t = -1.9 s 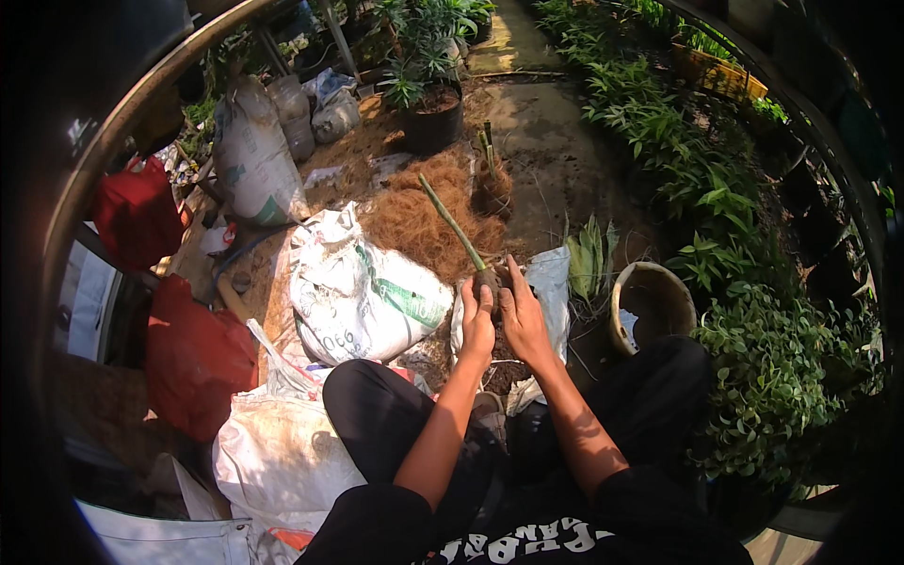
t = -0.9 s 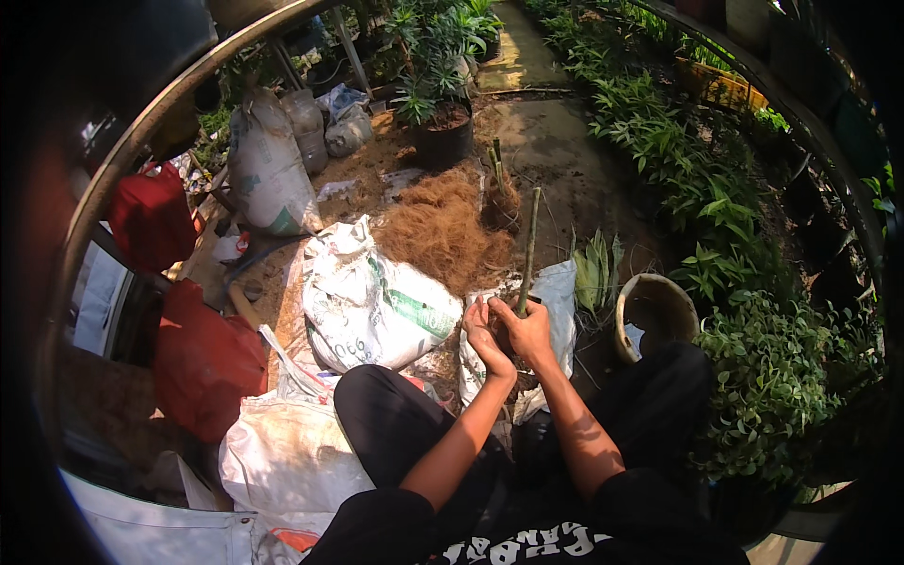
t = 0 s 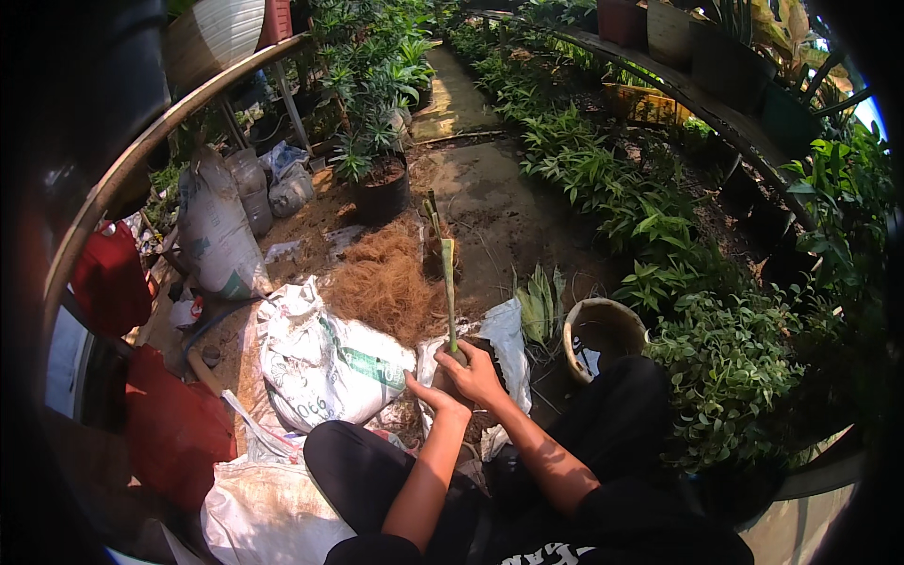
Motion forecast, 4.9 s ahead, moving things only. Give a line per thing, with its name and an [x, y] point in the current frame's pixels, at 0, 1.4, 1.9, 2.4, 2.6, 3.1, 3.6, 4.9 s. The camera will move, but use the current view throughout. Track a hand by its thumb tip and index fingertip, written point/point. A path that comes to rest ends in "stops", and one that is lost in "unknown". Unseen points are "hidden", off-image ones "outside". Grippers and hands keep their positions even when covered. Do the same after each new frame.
left hand: [405, 368]/[440, 347] [397, 375]/[444, 344] [410, 377]/[449, 350] [411, 373]/[460, 348] [405, 376]/[449, 347] [405, 379]/[440, 352] [402, 375]/[443, 349] [431, 354]/[470, 343]

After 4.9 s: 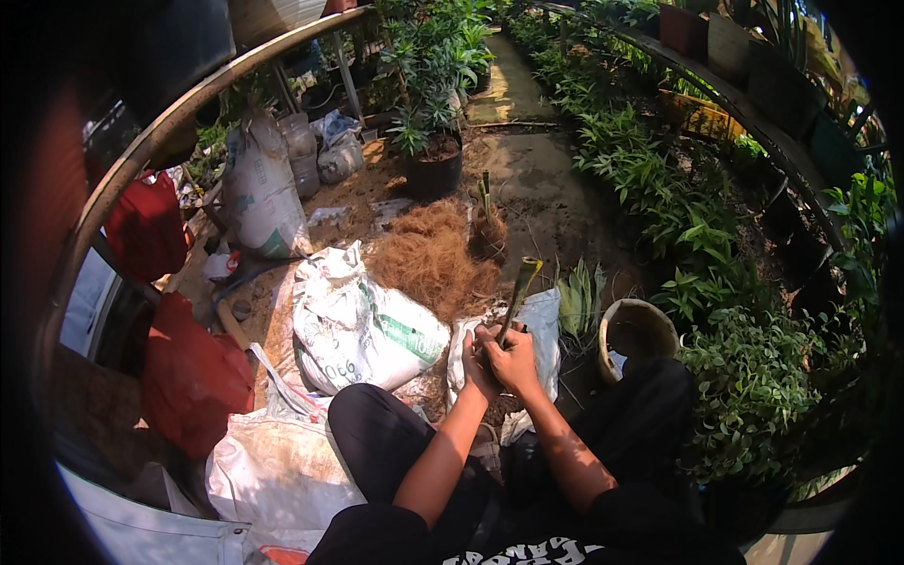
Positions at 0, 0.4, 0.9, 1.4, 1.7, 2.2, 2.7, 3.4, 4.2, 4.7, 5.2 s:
green plant cutting with soil root ball: [501, 335] [500, 350] [508, 328] [505, 339] [501, 343] [501, 339] [505, 337] [526, 320] [454, 313] [447, 308] [448, 307]
left hand: [468, 330]/[508, 324] [481, 337]/[508, 333] [472, 334]/[502, 323] [475, 346]/[496, 337] [472, 332]/[497, 327] [462, 341]/[507, 327] [452, 339]/[508, 324] [477, 327]/[507, 333] [438, 303]/[463, 314] [430, 299]/[453, 309] [439, 302]/[458, 313]
right hand: [482, 333]/[483, 342] [482, 339]/[488, 349] [496, 318]/[500, 321] [488, 335]/[495, 329] [485, 334]/[486, 332] [482, 335]/[490, 350] [490, 334]/[486, 329] [514, 309]/[512, 322] [512, 336]/[510, 341] [515, 410]/[519, 399] [497, 430]/[520, 396]

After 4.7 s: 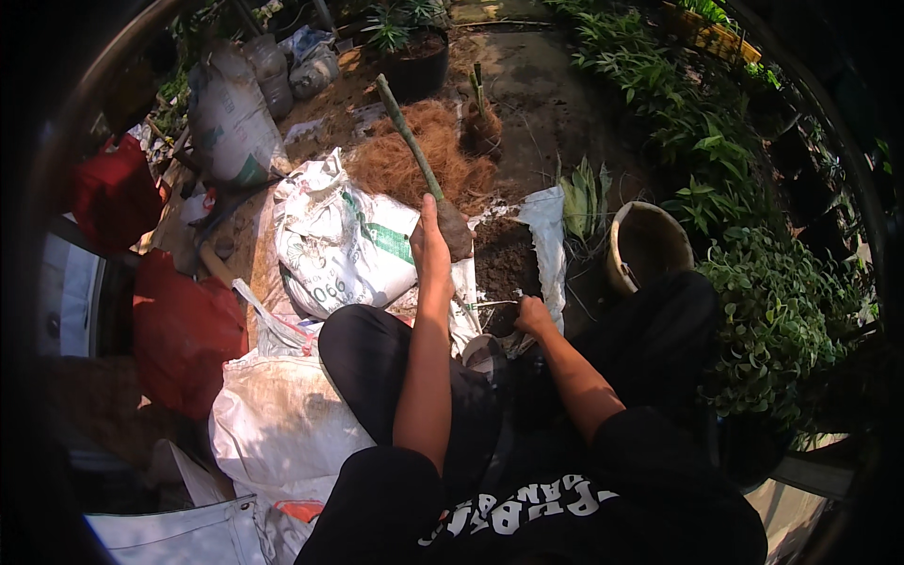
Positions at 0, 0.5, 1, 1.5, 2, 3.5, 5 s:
green plant cutting with soil root ball: [444, 208] [445, 207] [449, 210] [445, 210] [448, 209] [450, 208] [509, 234]
clump of dark soil: hidden hidden hidden hidden hidden [514, 250] [523, 233]
left hand: [424, 198]/[451, 209] [434, 201]/[457, 213] [440, 204]/[458, 216] [434, 204]/[455, 216] [438, 203]/[457, 216] [441, 202]/[461, 218] [506, 235]/[514, 240]
right hand: [519, 318]/[522, 307] [501, 341]/[523, 303] [511, 314]/[515, 310] [516, 309]/[518, 307] [504, 319]/[504, 311] [514, 232]/[509, 233] [529, 211]/[520, 212]

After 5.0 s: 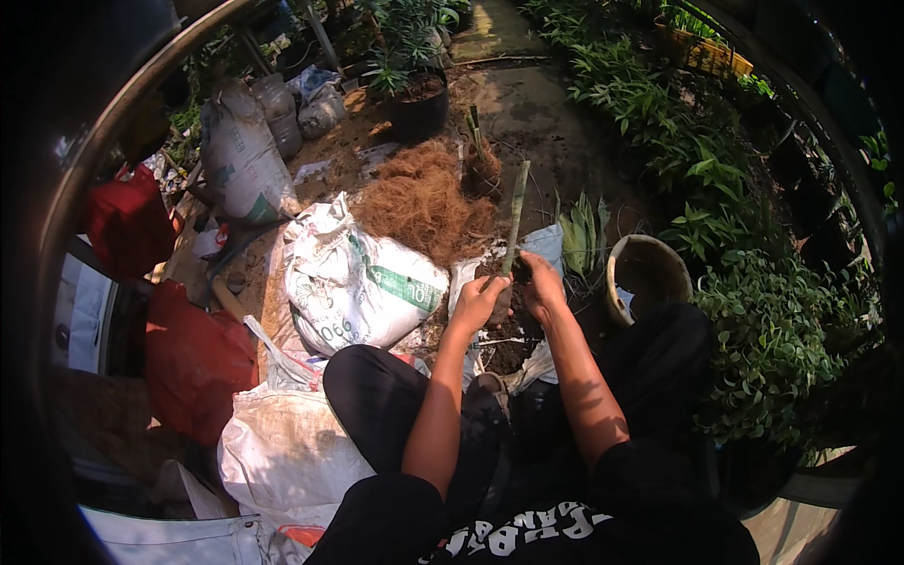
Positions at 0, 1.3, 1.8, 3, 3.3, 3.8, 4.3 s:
green plant cutting with soil root ball: [506, 275] [475, 266] [473, 261] [447, 263] [450, 261] [438, 264] [443, 263]
left hand: [503, 276]/[511, 280] [475, 261]/[485, 263] [467, 256]/[485, 254] [452, 261]/[449, 253] [454, 259]/[454, 252] [438, 258]/[440, 255] [442, 259]/[444, 254]
right hand: [526, 252]/[518, 252] [536, 243]/[529, 250] [544, 240]/[539, 266] [493, 267]/[488, 274] [499, 265]/[493, 272] [523, 253]/[515, 253] [522, 252]/[514, 254]

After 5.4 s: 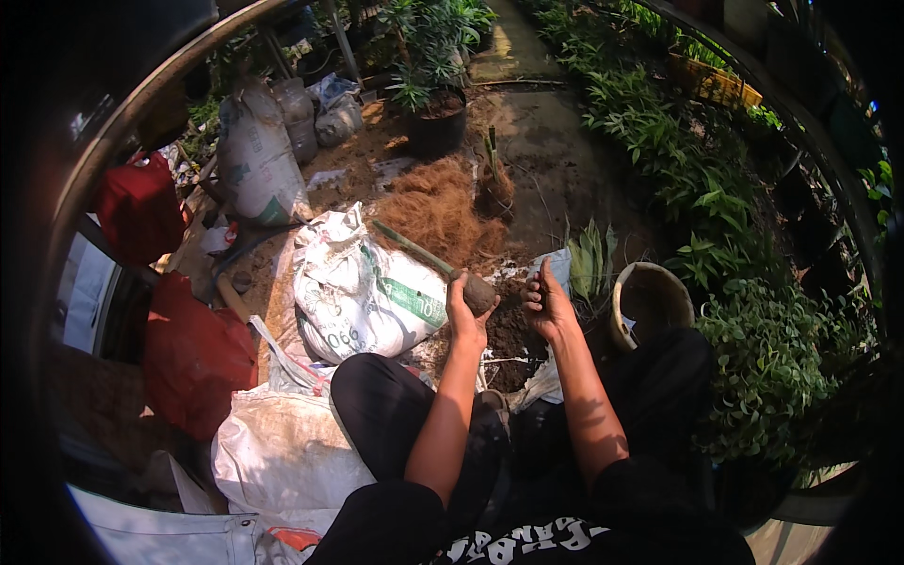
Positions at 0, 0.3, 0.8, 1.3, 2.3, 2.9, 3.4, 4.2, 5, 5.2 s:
green plant cutting with soil root ball: [462, 281] [463, 280] [462, 282] [464, 281] [469, 280] [474, 281] [480, 279] stops
left hand: [461, 277]/[466, 271] [462, 276]/[466, 270] [462, 276]/[467, 271] [463, 277]/[468, 271] [471, 275]/[479, 271] [474, 276]/[482, 270] [483, 280]/[489, 277] [483, 281]/[490, 275] [479, 280]/[482, 278] [485, 281]/[491, 277]
right hand: [547, 258]/[541, 277] [560, 259]/[547, 288] [545, 259]/[535, 271] [550, 259]/[535, 270] [543, 259]/[528, 259] [530, 262]/[516, 264] [526, 263]/[513, 271] [542, 265]/[527, 275] stops

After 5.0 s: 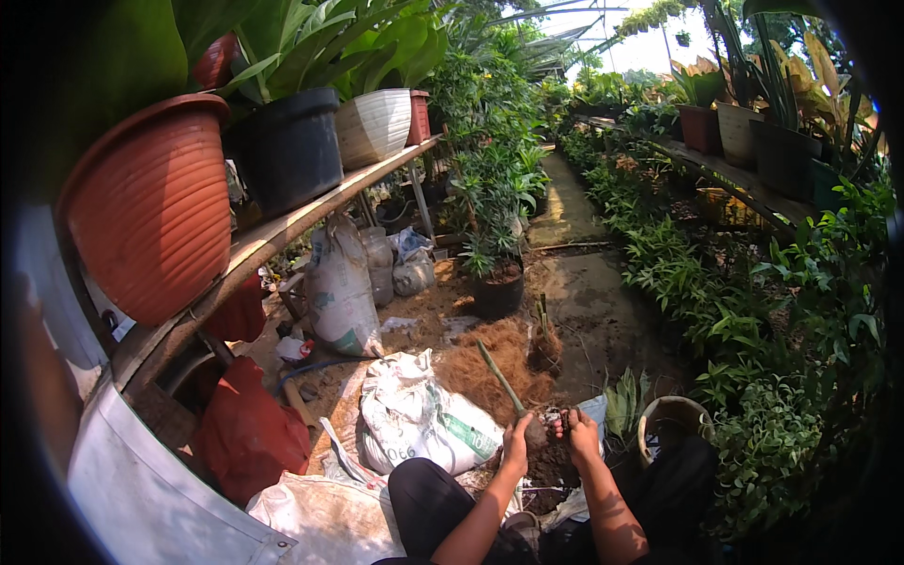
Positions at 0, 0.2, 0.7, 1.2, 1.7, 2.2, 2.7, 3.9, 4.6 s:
right hand: [571, 408]/[562, 412] [575, 407]/[565, 409] [571, 409]/[565, 409] [566, 410]/[564, 411] [570, 410]/[567, 409] [567, 419]/[563, 412] [570, 411]/[563, 408] [573, 407]/[557, 408] [550, 415]/[546, 408]

